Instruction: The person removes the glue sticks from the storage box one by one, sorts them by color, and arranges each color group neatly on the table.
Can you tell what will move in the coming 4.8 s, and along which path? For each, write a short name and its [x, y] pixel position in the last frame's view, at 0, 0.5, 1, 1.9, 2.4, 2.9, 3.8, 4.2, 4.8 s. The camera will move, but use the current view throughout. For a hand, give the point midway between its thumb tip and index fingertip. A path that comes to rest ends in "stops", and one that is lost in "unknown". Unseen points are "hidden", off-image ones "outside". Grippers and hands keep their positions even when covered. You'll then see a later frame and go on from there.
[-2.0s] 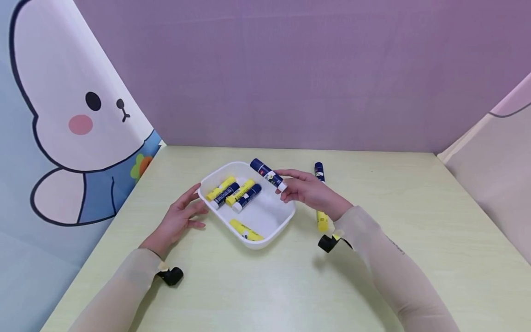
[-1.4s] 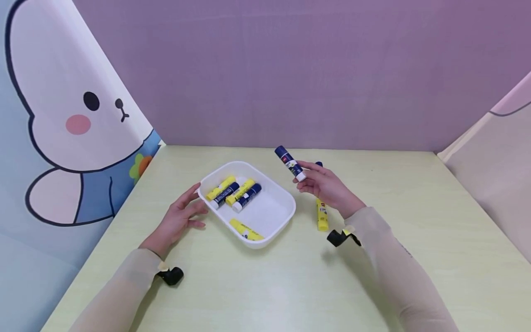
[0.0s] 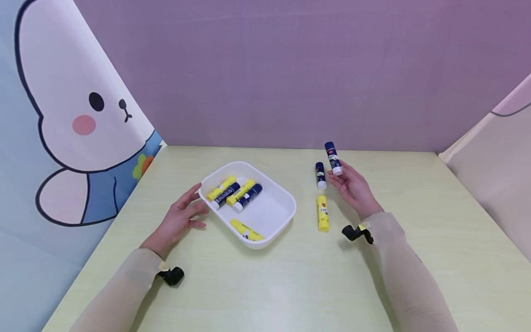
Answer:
dark blue glue stick: [334, 158] [335, 167] [334, 172] [331, 176] stops
right hand: [337, 163] [340, 170] [338, 175] [336, 176] [335, 177] [333, 171] [304, 172] [287, 181] [263, 200]

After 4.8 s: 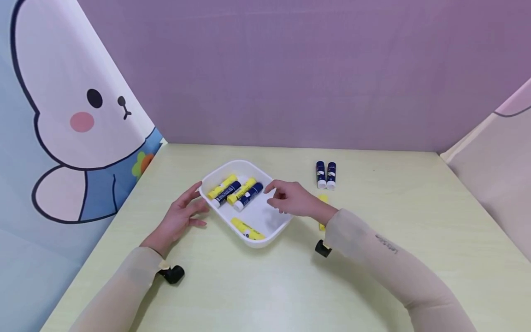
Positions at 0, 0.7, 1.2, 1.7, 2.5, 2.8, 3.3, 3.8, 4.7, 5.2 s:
yellow glue stick: [248, 230] [248, 230] [248, 230] [248, 230] [252, 211] [259, 203] [270, 198] [284, 189] [313, 184] [324, 187]
right hand: [264, 199] [245, 221] [242, 230] [243, 230] [248, 210] [254, 201] [267, 194] [282, 186] [312, 180] [324, 183]

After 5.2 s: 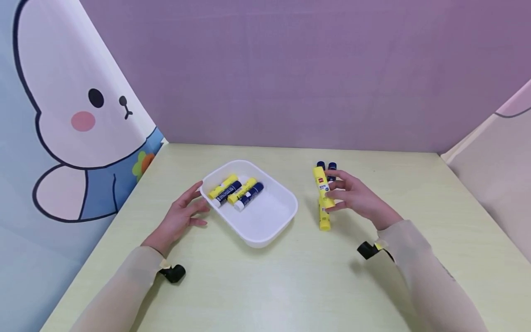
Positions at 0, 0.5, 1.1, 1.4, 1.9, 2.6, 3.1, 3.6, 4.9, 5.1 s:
yellow glue stick: [324, 187] [331, 194] [342, 200] [343, 207] [341, 210] [337, 210] stops
right hand: [324, 183] [332, 190] [343, 198] [344, 203] [341, 204] [337, 205] [337, 204] [341, 195] [303, 171] [294, 171]

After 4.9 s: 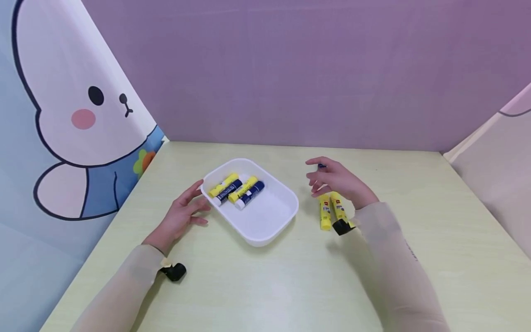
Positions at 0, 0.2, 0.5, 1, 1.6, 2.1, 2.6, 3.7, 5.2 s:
dark blue glue stick: [251, 195] [251, 195] [251, 195] [251, 195] [251, 195] [247, 198] [258, 210] [265, 198] [294, 186]
right hand: [305, 170] [295, 170] [281, 170] [255, 180] [246, 191] [246, 190] [248, 205] [258, 199] [289, 186]

